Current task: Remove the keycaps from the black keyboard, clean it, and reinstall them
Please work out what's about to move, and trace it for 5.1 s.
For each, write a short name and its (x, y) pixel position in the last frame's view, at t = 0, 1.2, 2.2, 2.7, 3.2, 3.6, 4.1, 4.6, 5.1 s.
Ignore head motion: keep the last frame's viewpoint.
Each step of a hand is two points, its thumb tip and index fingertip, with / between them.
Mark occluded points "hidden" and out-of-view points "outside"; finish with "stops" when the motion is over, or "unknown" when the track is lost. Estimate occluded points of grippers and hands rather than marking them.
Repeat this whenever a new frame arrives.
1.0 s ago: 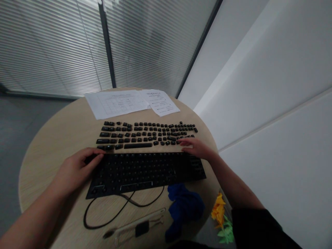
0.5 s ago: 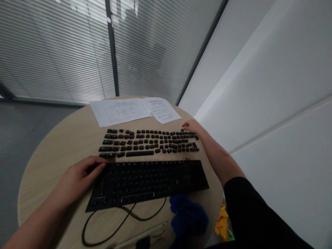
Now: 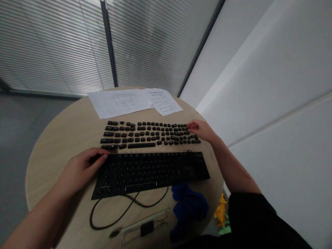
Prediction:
black keycap: (110, 123) (110, 123) (108, 125) (98, 146) (106, 165) (105, 163) (103, 164) stops
black keycap: (115, 123) (115, 123) (115, 123) (115, 123) (115, 123) (115, 123) (115, 123) (113, 127) (122, 155)
left hand: (107, 156)/(108, 155) (107, 156)/(109, 154) (108, 126)/(110, 125) (101, 146)/(102, 144) (103, 171)/(107, 169) (103, 171)/(108, 170) (104, 172)/(108, 171) (103, 171)/(108, 169) (105, 171)/(109, 169)
right hand: (188, 131)/(186, 129) (191, 156)/(188, 155) (219, 159)/(218, 158) (220, 161)/(218, 160) (218, 162)/(216, 160) (211, 154)/(212, 152) (124, 124)/(121, 123) (115, 127)/(112, 126) (125, 157)/(122, 154)

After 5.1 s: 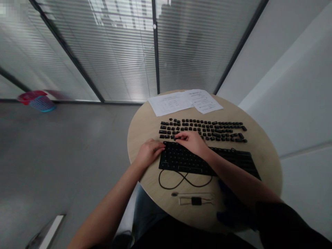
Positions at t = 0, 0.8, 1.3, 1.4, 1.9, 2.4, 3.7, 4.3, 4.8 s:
black keycap: (175, 139) (167, 146) (166, 146) (166, 146) (166, 148) (169, 146) stops
black keycap: (171, 120) (171, 120) (171, 120) (171, 120) (171, 120) (171, 120) (170, 132) (172, 146) (173, 146)
black keycap: (175, 120) (175, 120) (175, 120) (175, 120) (175, 120) (175, 120) (175, 120) (173, 117) (180, 146)
left hand: (164, 149)/(166, 148) (160, 147)/(163, 146) (158, 144)/(160, 143) (161, 148)/(163, 144) (163, 152)/(166, 147) (158, 128)/(160, 128) (166, 134)/(168, 131) (172, 147)/(173, 148) (173, 151)/(174, 152)
right hand: (177, 141)/(174, 138) (168, 150)/(167, 151) (168, 150)/(165, 150) (169, 149)/(166, 149) (170, 152)/(167, 153) (175, 137)/(173, 139) (183, 121)/(180, 120) (173, 117)/(172, 116) (181, 148)/(180, 146)

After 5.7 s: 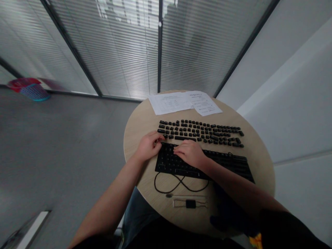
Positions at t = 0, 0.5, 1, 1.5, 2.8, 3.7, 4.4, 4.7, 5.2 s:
black keycap: (177, 122) (177, 122) (177, 122) (177, 122) (177, 122) (176, 119) (177, 146) (177, 147) (179, 148)
black keycap: (183, 121) (183, 121) (183, 121) (183, 121) (194, 125) (257, 177) (225, 169) (220, 171) (191, 150)
left hand: (158, 143)/(164, 142) (159, 145)/(165, 144) (160, 146)/(166, 146) (160, 146)/(167, 146) (171, 123)/(173, 124) (178, 120)/(177, 116) (177, 151)/(178, 149) (177, 152)/(178, 151) (180, 152)/(179, 152)
right hand: (174, 153)/(173, 154) (175, 153)/(173, 152) (175, 152)/(175, 153) (177, 138)/(175, 139) (195, 124)/(192, 124) (263, 181)/(259, 179) (228, 172)/(226, 170) (223, 174)/(220, 172) (194, 153)/(190, 153)

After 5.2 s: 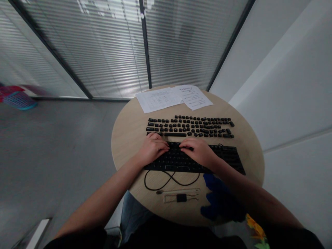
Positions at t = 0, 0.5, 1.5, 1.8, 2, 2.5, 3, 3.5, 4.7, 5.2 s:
black keycap: (180, 147) (172, 146) (170, 145) (171, 145) (172, 145) (173, 145) (173, 145) hidden hidden hidden
black keycap: (176, 117) (176, 117) (176, 117) (176, 117) (176, 117) (176, 117) (176, 117) (175, 138) (175, 146) (177, 144)
black keycap: (180, 117) (180, 117) (180, 117) (180, 117) (180, 117) (179, 116) (200, 120) (194, 147) (179, 147) (180, 146)
left hand: (169, 150)/(169, 150) (168, 150)/(168, 150) (160, 144)/(163, 143) (163, 148)/(166, 148) (163, 148)/(165, 149) (167, 119)/(168, 120) (175, 118)/(175, 116) (175, 138)/(175, 138) (174, 149)/(175, 151) (169, 145)/(171, 146)
right hand: (182, 149)/(178, 149) (174, 150)/(168, 144) (171, 151)/(167, 149) (181, 134)/(177, 133) (185, 118)/(183, 117) (180, 117)/(178, 117) (201, 121)/(199, 121) (195, 150)/(193, 150) (180, 151)/(178, 151) (181, 152)/(180, 152)

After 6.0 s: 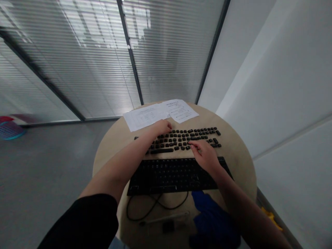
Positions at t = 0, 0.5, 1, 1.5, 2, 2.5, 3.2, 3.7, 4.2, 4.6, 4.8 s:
black keycap: (171, 129) (166, 126) (164, 150) (174, 165) (173, 164) (173, 163) (172, 162) (174, 161) stops
black keycap: (174, 131) (174, 131) (172, 130) (181, 158) (176, 163) (175, 163) (175, 163) (178, 162) stops
black keycap: (182, 131) (182, 131) (182, 131) (182, 131) (182, 131) (182, 131) (182, 131) (182, 131) (182, 130) (187, 128) (197, 134)
left hand: (172, 131)/(171, 127) (166, 128)/(165, 127) (163, 152)/(162, 153) (172, 170)/(173, 169) (172, 169)/(172, 168) (172, 169)/(171, 170) (169, 169)/(170, 168) (168, 169)/(170, 168) (168, 141)/(169, 143) (177, 131)/(177, 131) (177, 132)/(179, 131)
right hand: (192, 146)/(188, 146) (177, 130)/(175, 130) (174, 131)/(172, 131) (183, 160)/(181, 161) (178, 167)/(173, 160) (177, 167)/(172, 162) (176, 168)/(173, 165) (181, 150)/(178, 148) (183, 131)/(182, 130) (188, 130)/(186, 129) (197, 136)/(196, 135)

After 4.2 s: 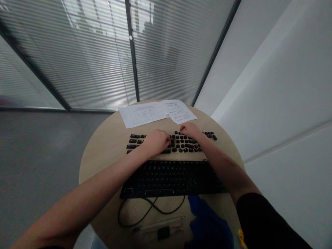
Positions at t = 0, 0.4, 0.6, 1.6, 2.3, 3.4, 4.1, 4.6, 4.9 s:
black keycap: (176, 132) (176, 131) (177, 131) (178, 167) (178, 166) (177, 164) (182, 163) stops
black keycap: (180, 132) (186, 130) (197, 137) (182, 166) (181, 165) (181, 164) (186, 163) stops
black keycap: (190, 134) (190, 134) (190, 134) (190, 134) (190, 134) (190, 134) (188, 132) (192, 131) (211, 141)
left hand: (168, 142)/(168, 144) (175, 132)/(175, 132) (176, 134)/(177, 133) (176, 171)/(178, 170) (177, 170)/(176, 171) (175, 169)/(176, 170) (178, 132)/(180, 133) (182, 134)/(184, 133) (187, 133)/(185, 130)
right hand: (181, 133)/(181, 132) (187, 132)/(185, 131) (197, 139)/(195, 138) (184, 169)/(181, 170) (183, 170)/(180, 170) (186, 169)/(183, 168) (190, 133)/(188, 132) (193, 132)/(191, 131) (213, 142)/(211, 141)

